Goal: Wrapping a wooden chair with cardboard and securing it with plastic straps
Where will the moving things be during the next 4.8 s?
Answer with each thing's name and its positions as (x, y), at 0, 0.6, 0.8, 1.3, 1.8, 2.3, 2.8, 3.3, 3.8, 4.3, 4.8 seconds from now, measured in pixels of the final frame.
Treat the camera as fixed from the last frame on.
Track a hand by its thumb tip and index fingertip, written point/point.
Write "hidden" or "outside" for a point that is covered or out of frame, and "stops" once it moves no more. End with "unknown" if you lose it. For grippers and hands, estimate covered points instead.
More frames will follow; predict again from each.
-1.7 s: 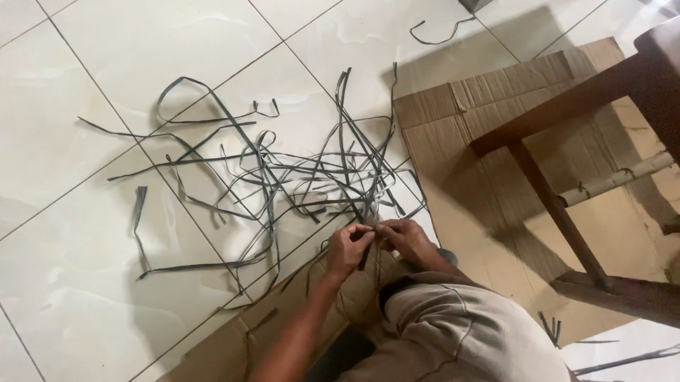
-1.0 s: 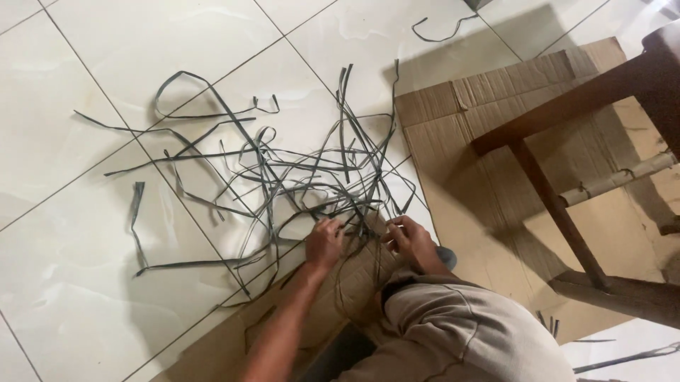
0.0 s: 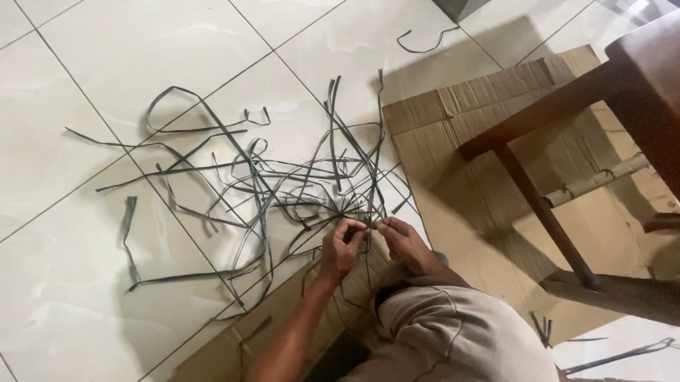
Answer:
short black plastic strap: (372, 226) (442, 190) (471, 178) (492, 202) (478, 214) (435, 209) (435, 214) (430, 217) (437, 222) (482, 231) (540, 256)
tangle of long black plastic straps: (303, 188) (301, 185) (300, 183) (302, 180) (299, 179) (298, 180) (277, 174) (288, 176) stops
small bunch of black strap offcuts: hidden hidden hidden hidden hidden (332, 267) (332, 267) (321, 255) (315, 238) (344, 193) (577, 241)
left hand: (363, 232)/(364, 228) (332, 233)/(335, 228) (313, 235)/(313, 224) (394, 236)/(400, 216) (398, 236)/(397, 212) (352, 235)/(351, 219) (301, 220)/(298, 217) (330, 257)/(314, 244) (312, 243)/(311, 244) (327, 179)/(337, 189) (522, 204)/(520, 211)
right hand: (381, 228)/(374, 228) (460, 175)/(446, 186) (481, 169)/(470, 178) (496, 195)/(486, 202) (478, 212)/(468, 220) (434, 212)/(425, 223) (433, 218)/(424, 229) (427, 222)/(419, 232) (436, 225)/(427, 236) (490, 222)/(473, 232) (551, 256)/(527, 260)

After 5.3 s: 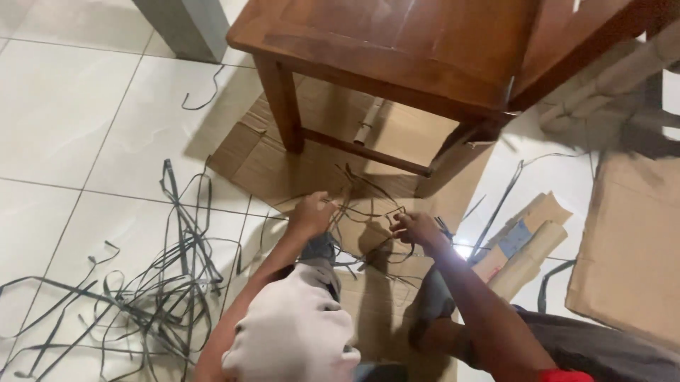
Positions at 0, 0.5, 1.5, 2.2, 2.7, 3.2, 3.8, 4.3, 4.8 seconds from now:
short black plastic strap: (395, 212) (384, 210) (424, 181) (472, 214) (492, 149) (469, 150) stops
small bunch of black strap offcuts: (346, 202) (362, 204) stops
folded cardboard leg sleeve: (450, 164) (450, 164) (450, 164) (450, 164) (446, 175) (441, 170) (436, 176) stops
left hand: (335, 204)/(326, 195) (308, 209)/(311, 198) (427, 190)/(434, 176) (461, 171)/(440, 148) (450, 167)/(451, 130) (458, 173)/(448, 137) (440, 172)/(443, 174) (452, 168)/(455, 174) (465, 163)/(464, 158)
right hand: (398, 214)/(395, 217) (413, 229)/(415, 232) (437, 176)/(435, 174) (473, 217)/(467, 219) (468, 157)/(484, 136) (462, 161)/(468, 149) (465, 160)/(468, 150) (464, 146)/(475, 152) (466, 147)/(475, 150)

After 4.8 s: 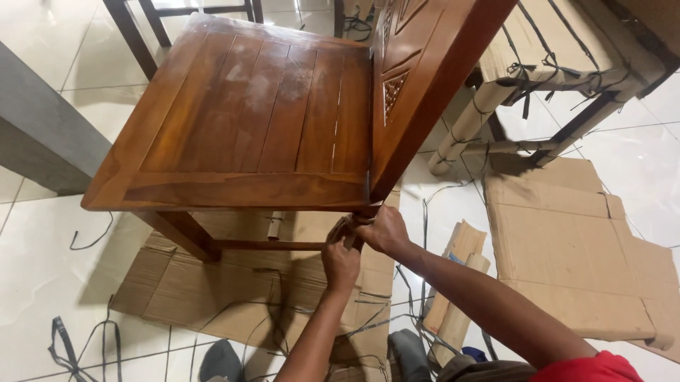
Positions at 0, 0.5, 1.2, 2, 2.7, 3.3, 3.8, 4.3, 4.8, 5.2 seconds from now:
short black plastic strap: (353, 225) (350, 225) (353, 220) (354, 216) (353, 216) (352, 217) (370, 207) (365, 215) (364, 217) (357, 215)
left hand: (356, 236)/(355, 230) (357, 236)/(359, 236) (344, 208)/(345, 202) (345, 208)/(351, 209) (323, 205)/(327, 205) (344, 216)/(347, 218) (366, 233)/(357, 217) (369, 230)/(352, 213) (373, 231)/(355, 214) (350, 225)/(351, 237)
right hand: (349, 224)/(361, 221) (347, 233)/(359, 220) (352, 230)/(356, 221) (354, 229)/(356, 220) (350, 230)/(357, 219) (354, 232)/(361, 219) (389, 215)/(384, 202) (377, 202)/(367, 197) (376, 206)/(368, 207) (378, 207)/(372, 205)

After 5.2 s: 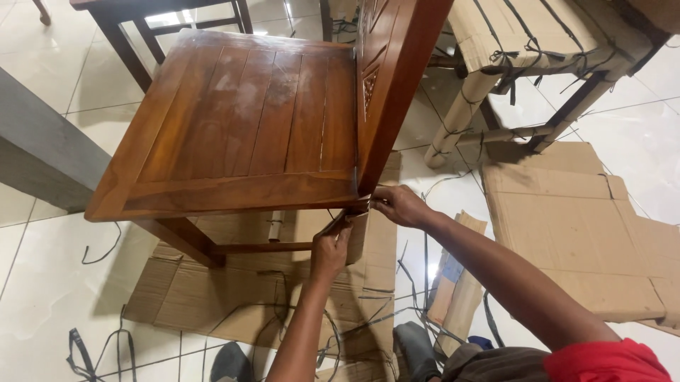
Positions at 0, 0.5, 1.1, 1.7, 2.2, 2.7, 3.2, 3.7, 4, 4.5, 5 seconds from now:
short black plastic strap: (354, 214) (353, 216) (342, 222) (344, 225) (356, 233) (360, 237) (355, 234) (354, 235) (354, 236) (351, 230) (352, 231)
left hand: (347, 225)/(350, 236) (347, 229)/(347, 224) (345, 234)/(344, 237) (349, 238)/(352, 231) (360, 235)/(363, 236) (364, 239)/(362, 234) (358, 247)/(362, 241) (350, 250)/(353, 246) (351, 249)/(353, 246) (348, 236)/(351, 236) (341, 233)/(347, 231)
right hand: (374, 206)/(368, 204) (374, 224)/(375, 224) (357, 227)/(369, 232) (355, 225)/(375, 236) (373, 243)/(376, 246) (368, 255)/(368, 252) (356, 234)/(359, 233) (362, 233)/(361, 239) (364, 240)/(363, 237) (364, 237)/(367, 238) (364, 238)/(367, 241)

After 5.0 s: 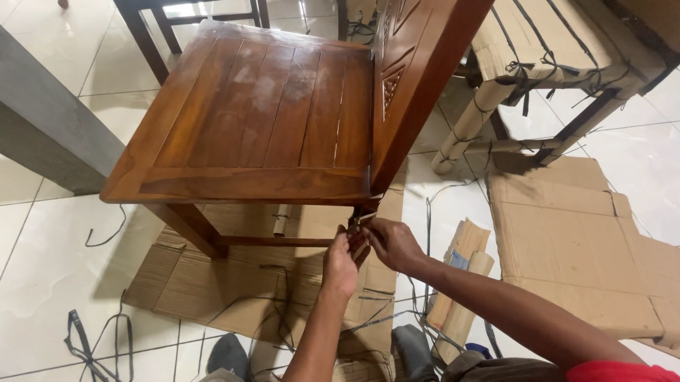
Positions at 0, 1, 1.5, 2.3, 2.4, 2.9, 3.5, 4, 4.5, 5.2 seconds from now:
left hand: (344, 231)/(350, 230) (347, 237)/(342, 246) (342, 224)/(341, 229) (336, 240)/(341, 244) (340, 240)/(343, 242) (344, 230)/(341, 232) (338, 231)/(331, 229) (337, 229)/(334, 231) (363, 241)/(366, 248) (364, 250)/(364, 248)
right hand: (367, 236)/(369, 239) (372, 236)/(375, 237) (370, 239)/(369, 236) (376, 232)/(372, 233) (377, 231)/(373, 233) (376, 233)/(373, 236) (384, 233)/(382, 237) (382, 238)/(380, 241) (375, 254)/(374, 255) (364, 236)/(367, 237)

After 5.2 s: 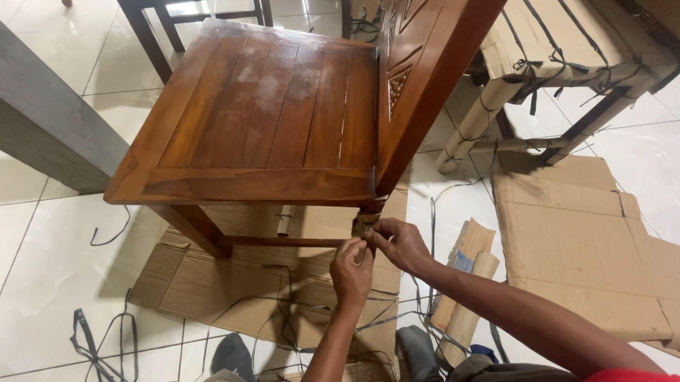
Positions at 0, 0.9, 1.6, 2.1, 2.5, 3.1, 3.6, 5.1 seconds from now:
left hand: (368, 251)/(368, 248) (364, 249)/(368, 243) (357, 231)/(360, 234) (360, 231)/(363, 230) (358, 235)/(359, 240) (358, 240)/(361, 232) (359, 237)/(360, 234) (328, 261)/(327, 260)
right hand: (369, 236)/(372, 238) (368, 232)/(369, 231) (370, 231)/(374, 232) (369, 230)/(375, 234) (367, 232)/(372, 232) (371, 231)/(374, 231) (374, 233)/(376, 233) (419, 285)/(421, 288)

